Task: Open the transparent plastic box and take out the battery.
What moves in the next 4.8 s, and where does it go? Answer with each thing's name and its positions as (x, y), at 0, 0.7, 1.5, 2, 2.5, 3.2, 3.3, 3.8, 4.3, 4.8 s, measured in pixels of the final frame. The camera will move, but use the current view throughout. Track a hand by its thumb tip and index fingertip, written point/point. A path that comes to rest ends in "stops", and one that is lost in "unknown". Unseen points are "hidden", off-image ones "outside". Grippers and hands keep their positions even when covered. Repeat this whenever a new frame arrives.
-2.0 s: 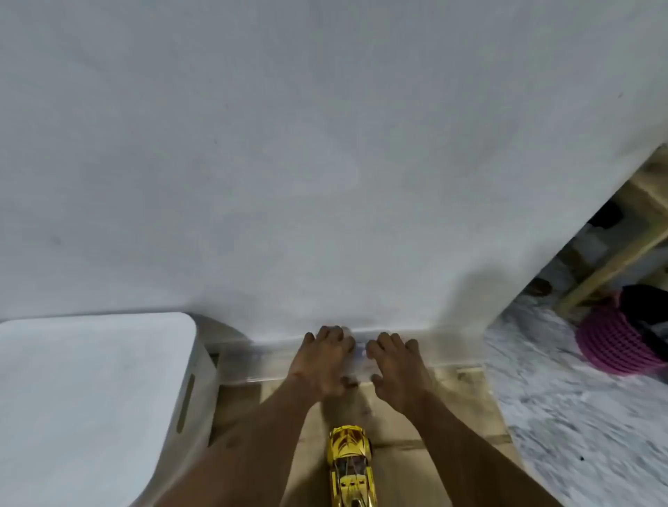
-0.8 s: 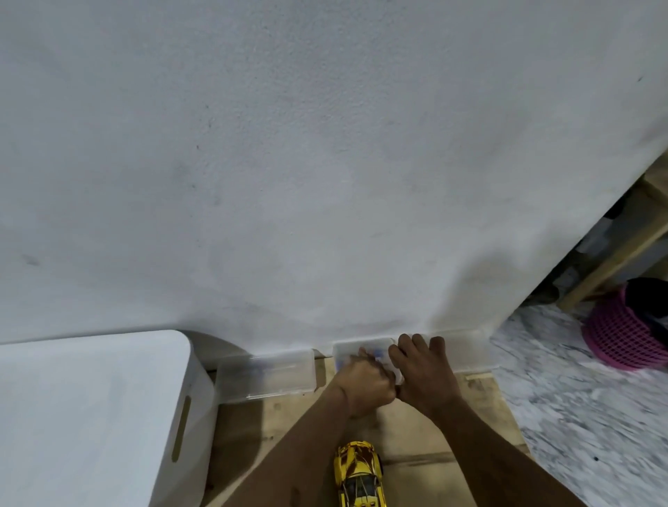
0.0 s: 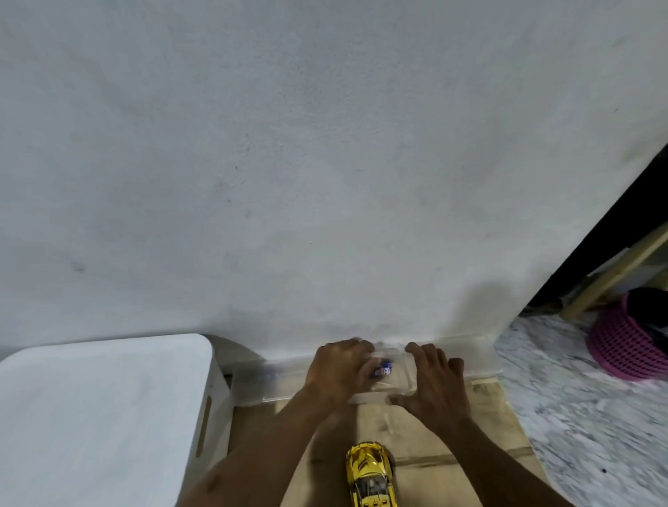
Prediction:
small clear plastic box: (384, 384) (366, 391) stops
small clear plastic lid: (383, 366) (375, 338) (373, 340) (373, 341) (373, 341) (372, 342) (372, 344) (371, 344) (371, 349) (365, 377)
bunch of blue batteries: (383, 368) (383, 368) (343, 385) (342, 384) (340, 387) (352, 390) (351, 393) (349, 391) (347, 388) (412, 391)
left hand: (377, 359)/(372, 353) (360, 337)/(367, 338) (358, 332)/(365, 331) (362, 332)/(369, 328) (362, 332)/(369, 326) (360, 331)/(368, 324) (360, 331)/(369, 325) (357, 334)/(364, 329) (343, 352)/(362, 343) (359, 393)/(366, 368)
right hand: (387, 414)/(409, 359) (371, 363)/(368, 353) (360, 387)/(362, 373) (348, 389)/(356, 367) (357, 389)/(360, 378) (366, 392)/(356, 385) (367, 388)/(357, 390) (343, 391)/(357, 382) (348, 388)/(357, 381) (411, 391)/(417, 388)

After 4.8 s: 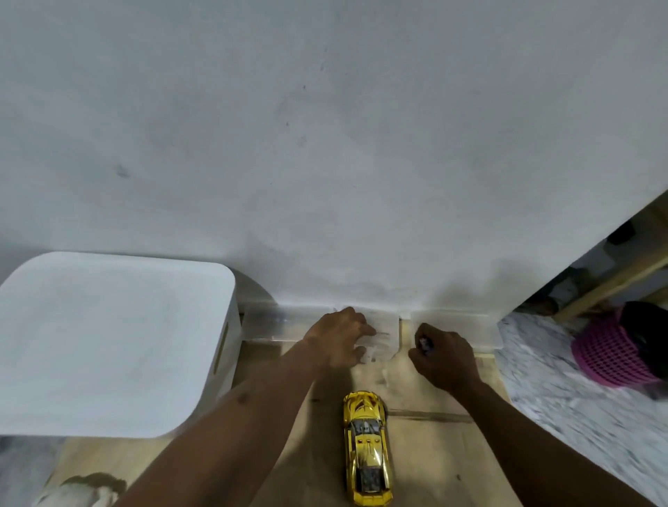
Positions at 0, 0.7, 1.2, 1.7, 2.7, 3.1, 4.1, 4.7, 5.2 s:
long clear plastic box lid: (282, 322) (282, 322) (282, 322) (282, 322) (293, 327) (294, 323) (299, 321) (297, 290) (296, 288)
bunch of blue batteries: (425, 344) (414, 371) (417, 395) (410, 379) (420, 386) stops
left hand: (365, 346)/(374, 325) (377, 354)/(381, 323) (317, 354)/(329, 321) (309, 363)/(320, 328) (275, 350)/(278, 329) (286, 336)/(288, 309) (276, 322)/(286, 300) (269, 293)/(280, 283) (270, 288)/(274, 280)
right hand: (414, 351)/(421, 348) (406, 383)/(409, 362) (409, 403)/(410, 387) (398, 389)/(409, 372) (338, 367)/(332, 351) (307, 345)/(306, 320) (313, 351)/(317, 304) (291, 330)/(288, 325) (285, 324)/(285, 317)

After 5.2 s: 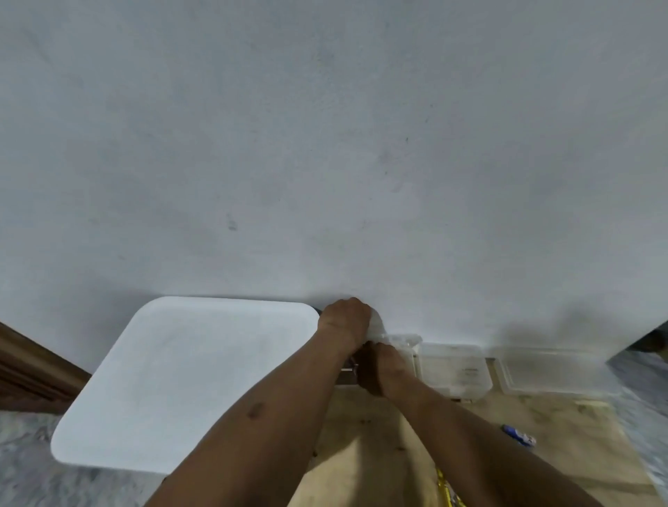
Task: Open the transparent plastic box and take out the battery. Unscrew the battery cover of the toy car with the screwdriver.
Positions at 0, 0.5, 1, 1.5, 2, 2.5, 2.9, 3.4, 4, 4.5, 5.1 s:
gold toy car: (449, 494) (449, 494) (449, 494) (449, 494) outside (444, 499) (418, 499) (435, 488) (452, 480) (450, 469) (451, 464)
long clear plastic box lid: (374, 326) (383, 364) (372, 366) (367, 367) stops
clear-handled screwdriver: hidden (393, 379) (392, 373) (468, 413) (552, 467) (528, 453) (500, 446) (502, 411) (492, 401) (476, 392) (479, 391)
left hand: (349, 327)/(351, 319) (346, 367)/(358, 354) (348, 384)/(366, 352) (414, 448)/(415, 406) outside/(490, 462) outside/(464, 462) (446, 495)/(457, 478) (451, 482)/(460, 470) (445, 463)/(465, 460) (438, 455)/(454, 446) (438, 450)/(458, 439)
right hand: (362, 364)/(360, 356) (408, 388)/(393, 374) (399, 385)/(391, 363) (464, 418)/(463, 406) (544, 470)/(543, 455) (522, 454)/(517, 438) (494, 446)/(491, 432) (501, 384)/(495, 380) (497, 386)/(493, 371) (478, 383)/(477, 359) (481, 380)/(478, 357)

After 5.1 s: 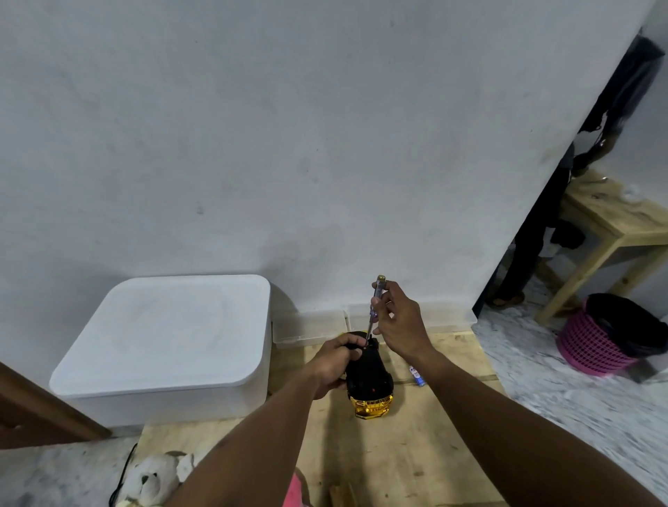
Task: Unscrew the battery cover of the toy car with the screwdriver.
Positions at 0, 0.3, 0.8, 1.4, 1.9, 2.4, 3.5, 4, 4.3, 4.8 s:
gold toy car: (369, 377) (368, 375) (369, 374) (362, 368) (363, 371) (363, 368) (364, 360) (366, 363) (363, 364) (362, 354)
clear-handled screwdriver: (375, 307) (376, 306) (372, 305) (367, 304) (364, 301) (363, 299) (366, 294) (362, 295) (357, 297) (355, 287)
left hand: (355, 356)/(368, 347) (354, 354)/(366, 345) (355, 354)/(366, 344) (349, 348)/(361, 338) (349, 350)/(360, 340) (349, 348)/(361, 339) (349, 341)/(360, 331) (351, 343)/(361, 333) (349, 343)/(357, 334) (348, 332)/(359, 323)
right hand: (375, 299)/(373, 286) (376, 299)/(374, 285) (371, 298)/(373, 285) (359, 296)/(371, 272) (366, 294)/(365, 270) (362, 296)/(366, 272) (361, 288)/(369, 263) (356, 289)/(358, 263) (354, 288)/(354, 263) (342, 275)/(347, 253)

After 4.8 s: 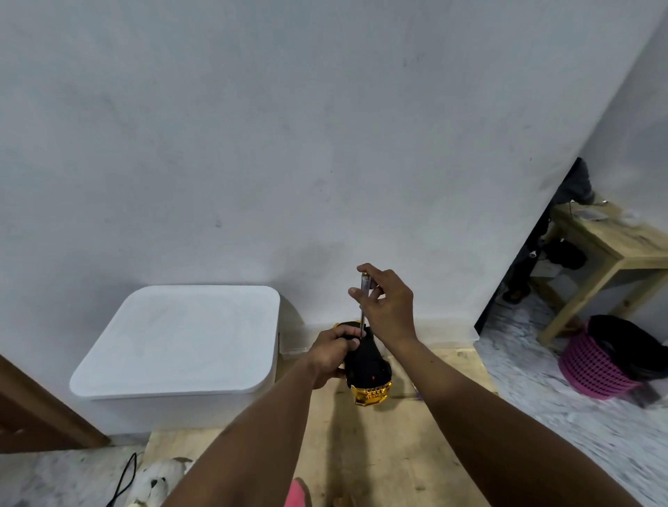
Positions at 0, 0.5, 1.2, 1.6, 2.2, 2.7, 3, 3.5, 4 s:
clear-handled screwdriver: (363, 301) (363, 290) (368, 285) (365, 285) (365, 286) (361, 288) stops
left hand: (355, 345)/(366, 336) (351, 336)/(363, 326) (350, 333)/(359, 324) (354, 333)/(363, 324) (350, 334)/(358, 325) stops
right hand: (351, 289)/(357, 269) (359, 281)/(366, 257) (365, 277)/(371, 250) (359, 277)/(363, 250) (364, 277)/(368, 250) (361, 279)/(358, 253) (357, 280)/(361, 256) (359, 278)/(361, 256) (354, 277)/(355, 254)

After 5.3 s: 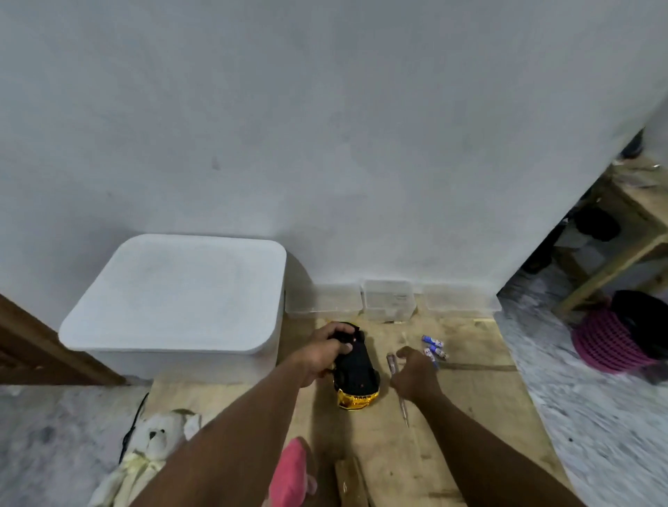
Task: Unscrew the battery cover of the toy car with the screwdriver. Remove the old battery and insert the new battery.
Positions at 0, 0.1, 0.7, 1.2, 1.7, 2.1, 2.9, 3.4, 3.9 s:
gold toy car: (355, 367) (356, 372) (362, 358) (363, 357) (355, 347) (346, 351) (360, 337) (365, 338) (364, 332)
black battery cover: (354, 359) (354, 359) (361, 345) (364, 343) (399, 310) (374, 355) hidden hidden hidden
blue AA battery: hidden hidden hidden hidden (349, 333) (349, 333) (356, 320) (361, 321) (378, 298)
left hand: (347, 349)/(357, 334) (344, 355)/(351, 334) (344, 341)/(359, 318) (341, 338)/(359, 318) (330, 331)/(349, 309) (323, 336)/(346, 315) (343, 324)/(354, 299) (350, 322)/(356, 298) (345, 317)/(353, 294)
right hand: (393, 377)/(398, 357) (391, 385)/(397, 363) (360, 332)/(352, 324) (369, 338)/(363, 324) (404, 316)/(404, 299) (383, 347)/(369, 347) (362, 318)/(363, 316) (367, 316)/(372, 316) (386, 290)/(391, 286)

